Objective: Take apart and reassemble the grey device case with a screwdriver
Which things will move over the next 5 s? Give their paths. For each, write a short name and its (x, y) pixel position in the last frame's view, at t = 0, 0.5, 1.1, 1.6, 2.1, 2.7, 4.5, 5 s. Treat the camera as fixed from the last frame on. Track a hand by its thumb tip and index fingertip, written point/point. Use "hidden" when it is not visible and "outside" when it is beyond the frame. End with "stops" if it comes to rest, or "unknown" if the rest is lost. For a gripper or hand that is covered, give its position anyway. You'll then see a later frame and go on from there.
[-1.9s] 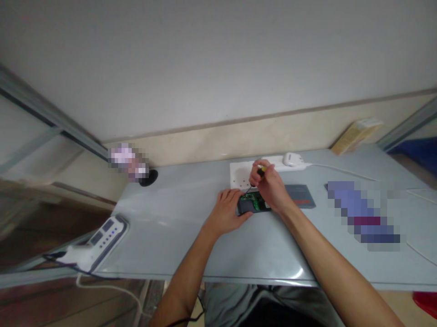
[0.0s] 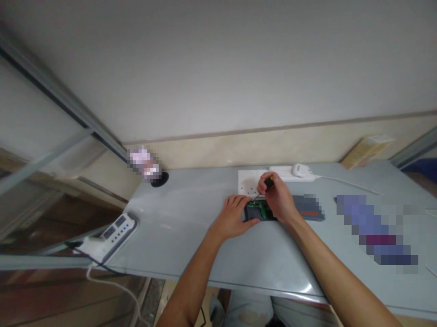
black and yellow screwdriver: (268, 184) (276, 184) (279, 183) (286, 189) (284, 191) (264, 186) (321, 183) (311, 206)
left hand: (257, 220)/(254, 201) (243, 209)/(241, 193) (162, 182)/(148, 175) (158, 182)/(144, 175) (215, 190)/(217, 181) (258, 218)/(257, 198) (260, 218)/(254, 204) (260, 225)/(254, 204)
right hand: (273, 172)/(263, 179) (271, 177)/(268, 187) (274, 176)/(274, 190) (280, 180)/(278, 195) (279, 181)/(275, 196) (258, 181)/(259, 188) (308, 185)/(305, 181) (315, 215)/(299, 200)

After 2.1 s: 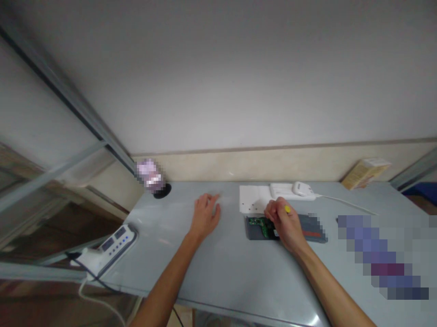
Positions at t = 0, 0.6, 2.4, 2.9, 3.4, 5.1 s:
black and yellow screwdriver: (285, 211) (265, 204) (321, 204) (313, 227) (293, 232) (311, 217)
grey case cover with orange label: (311, 228) (311, 228) (311, 228) (302, 227) (280, 231) (267, 231)
left hand: (217, 205)/(220, 196) (260, 237)/(259, 216) (262, 237)/(256, 221) (262, 245)/(256, 222) (261, 246)/(258, 223) (146, 183)/(141, 183)
right hand: (280, 200)/(277, 215) (260, 200)/(260, 206) (308, 206)/(306, 201) (318, 238)/(302, 220) (293, 241)/(279, 226) (322, 199)/(321, 203)

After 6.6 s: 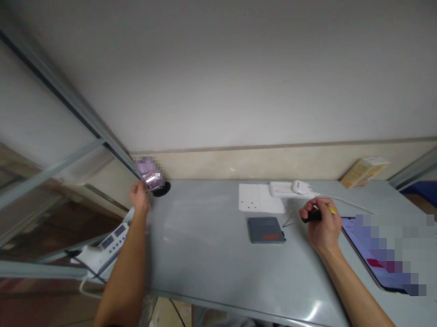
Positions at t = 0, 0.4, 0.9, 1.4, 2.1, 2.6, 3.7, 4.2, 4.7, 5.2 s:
black and yellow screwdriver: (310, 216) (310, 216) (309, 217) (314, 216) (314, 216) (316, 214) (281, 198) stops
left hand: (143, 181)/(144, 183) (148, 183)/(144, 182) (199, 202)/(201, 195) (263, 250)/(264, 219) (257, 225)/(260, 229) (260, 230)/(261, 219) (241, 193)/(245, 195) (254, 210)/(252, 205) (255, 209)/(254, 208) (256, 210)/(254, 209)
right hand: (317, 199)/(316, 205) (317, 199)/(315, 205) (317, 199)/(315, 205) (330, 196)/(322, 204) (332, 193)/(323, 201) (331, 195)/(326, 197) (301, 185)/(293, 189) stops

